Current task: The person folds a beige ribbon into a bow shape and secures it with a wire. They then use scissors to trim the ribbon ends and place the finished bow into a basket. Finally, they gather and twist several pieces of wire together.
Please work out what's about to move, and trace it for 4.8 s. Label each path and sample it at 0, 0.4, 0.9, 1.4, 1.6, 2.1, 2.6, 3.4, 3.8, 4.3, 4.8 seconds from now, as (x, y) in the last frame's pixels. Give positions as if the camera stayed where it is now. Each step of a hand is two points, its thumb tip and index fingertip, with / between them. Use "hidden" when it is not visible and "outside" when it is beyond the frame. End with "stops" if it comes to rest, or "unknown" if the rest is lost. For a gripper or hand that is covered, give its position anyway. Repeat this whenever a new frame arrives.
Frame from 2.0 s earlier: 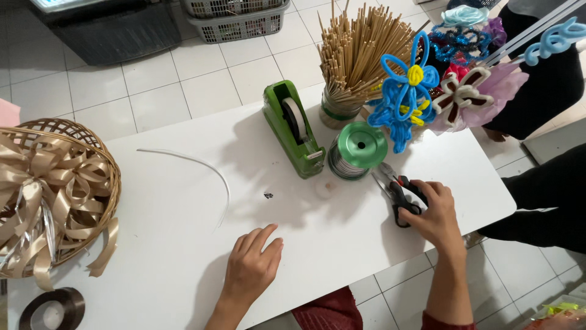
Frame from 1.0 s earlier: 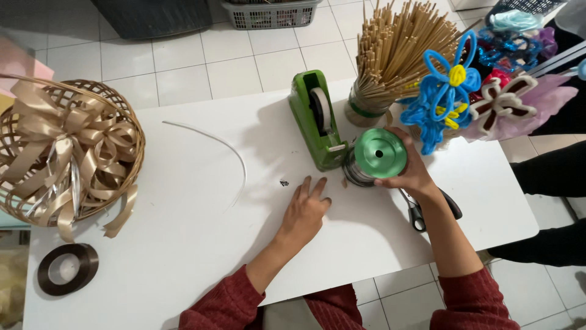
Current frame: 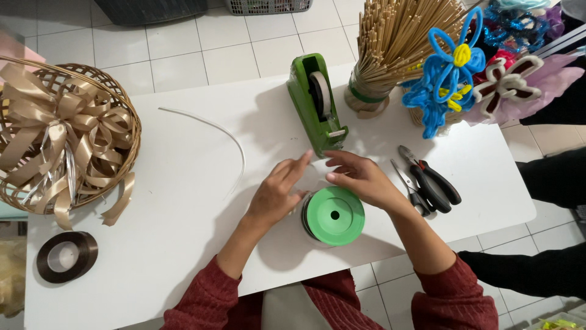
green spool of silver wire: (332, 216) (332, 216) (331, 216) (344, 203) (352, 196) (322, 215) stops
silver wire strands: (224, 133) (224, 133) (224, 133) (224, 133) (224, 133) (227, 140) (211, 185) (216, 259) (207, 250) (170, 253) (226, 222)
small translucent white roll: (321, 168) (373, 163) (368, 161) (362, 160) stops
left hand: (306, 190)/(310, 153) (289, 188)/(308, 179) (308, 213)/(315, 188) (251, 202)/(247, 193) (202, 224)/(203, 222) (191, 240)/(194, 234) (189, 243)/(192, 236) (212, 256)/(207, 256) (190, 244)/(184, 261) outside (280, 246)/(283, 232)
right hand: (327, 177)/(326, 154) (380, 150)/(377, 147) (345, 225)/(347, 157) (336, 222)/(354, 177) (346, 206)/(371, 172) (243, 184)/(236, 190) (212, 226)/(214, 226) (207, 259)/(205, 262) (205, 258)/(206, 262) (276, 222)/(276, 223) (287, 226)/(287, 231)

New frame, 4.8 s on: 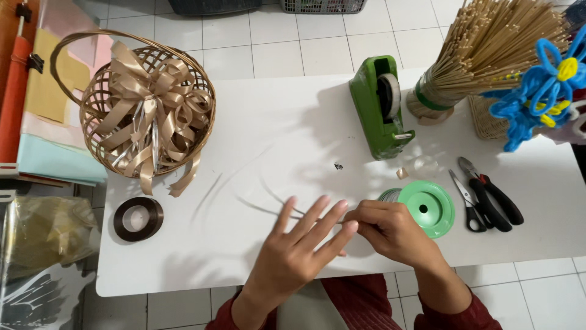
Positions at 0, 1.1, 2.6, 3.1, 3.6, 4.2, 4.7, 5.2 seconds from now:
silver wire strands: (288, 209) (363, 211) (493, 229) (440, 205) (371, 211) (381, 219) (392, 225) (387, 238)
left hand: (346, 238)/(354, 224) (380, 228)/(383, 216) (358, 214)/(367, 216) (334, 211)/(341, 214) (344, 220)/(349, 225) (337, 221)/(346, 216) (357, 228)/(355, 232) (356, 227)/(371, 232)
right hand: (352, 220)/(350, 225) (383, 219)/(381, 219) unknown

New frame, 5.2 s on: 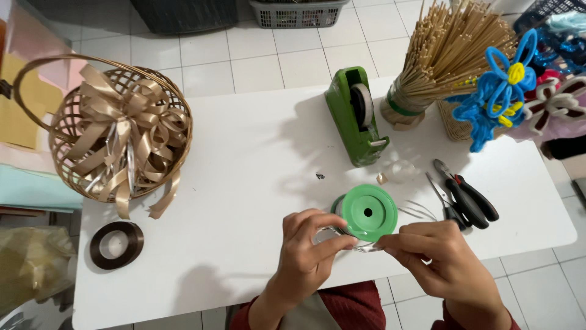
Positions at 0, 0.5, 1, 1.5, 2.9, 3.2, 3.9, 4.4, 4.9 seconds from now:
silver wire strands: (371, 246) (351, 247) (339, 244) (324, 249) (280, 242) (259, 243) (255, 184) (221, 255) (248, 249)
left hand: (341, 237)/(356, 240) (334, 241)/(340, 241) (332, 247)/(331, 238) (315, 250)/(318, 246) (180, 245)/(166, 247) (126, 272)/(110, 273) (303, 235)/(256, 261) (321, 232)/(330, 219) (286, 226)/(299, 220)
right hand: (394, 245)/(376, 245) (365, 247)/(354, 248) (350, 245)/(339, 242) (331, 247)/(325, 257) (361, 235)/(363, 247) (354, 221)/(352, 229) (337, 207)/(337, 216) (334, 227)/(330, 232) (338, 215)/(331, 213)

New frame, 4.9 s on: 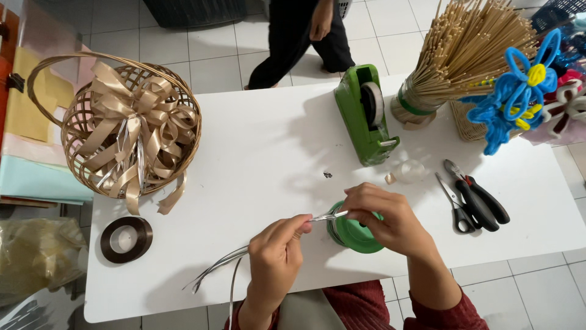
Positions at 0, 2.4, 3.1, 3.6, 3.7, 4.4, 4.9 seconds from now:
silver wire strands: (256, 246) (463, 230) (429, 194) (422, 200) (410, 211) (377, 241) (373, 241)
left hand: (295, 223)/(308, 217) (373, 239)/(372, 251) (321, 203)/(335, 205) (307, 214)/(316, 217) (311, 219)/(323, 218) (314, 227)/(316, 215) (314, 229)/(305, 190)
right hand: (348, 213)/(340, 210) outside (549, 189)/(556, 192) (341, 215)/(333, 208) (345, 209)/(331, 208) (344, 232)/(336, 232) (329, 232)/(321, 239)

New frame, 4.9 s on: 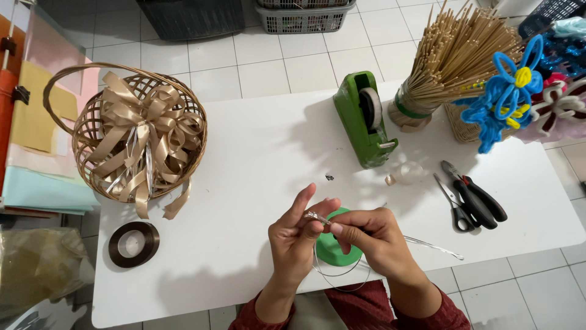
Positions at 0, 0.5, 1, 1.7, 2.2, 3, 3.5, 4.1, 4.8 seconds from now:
green spool of silver wire: (337, 240) (337, 240) (337, 240) (337, 240) (337, 240) (346, 231) (401, 192) (381, 182) (410, 181)
silver wire strands: (375, 234) (388, 242) (342, 260) (258, 263) (253, 206) (267, 252) (274, 250) (271, 250) (272, 224)
left hand: (320, 223)/(310, 187) (309, 220)/(312, 229) (260, 228)/(249, 228) (119, 298)/(94, 303) (353, 289)/(340, 283) (276, 242)/(288, 236) (281, 247)/(294, 249) (312, 242)/(307, 250) (280, 196)/(286, 223)
right hand: (333, 226)/(326, 233) (316, 231)/(309, 242) (299, 269)/(307, 271) (357, 237)/(350, 243) (334, 225)/(335, 239) (341, 219)/(340, 209) (421, 200)/(451, 182) (371, 203)/(371, 182) (330, 209)/(320, 197)

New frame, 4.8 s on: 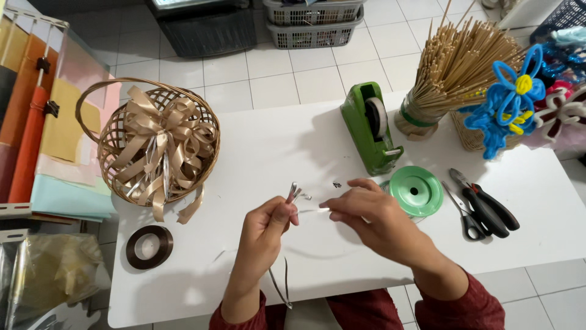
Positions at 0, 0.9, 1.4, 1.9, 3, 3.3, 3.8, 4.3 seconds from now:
silver wire strands: (279, 229) (325, 168) (336, 172) (338, 184) (291, 183) (290, 199) (260, 236) (274, 245)
left hand: (287, 202)/(293, 228) (335, 149)/(345, 146) (344, 157)/(348, 171) (347, 164)/(357, 184) (223, 142)/(239, 149) (206, 153)/(228, 180) (131, 232)/(154, 254) (153, 242)/(171, 242)
right hand: (335, 215)/(326, 204) (353, 139)/(346, 141) (354, 140)/(348, 143) (359, 144)/(354, 143) (305, 189)/(302, 207) (311, 207)/(308, 225) (344, 231)/(341, 239) (355, 239)/(352, 245)

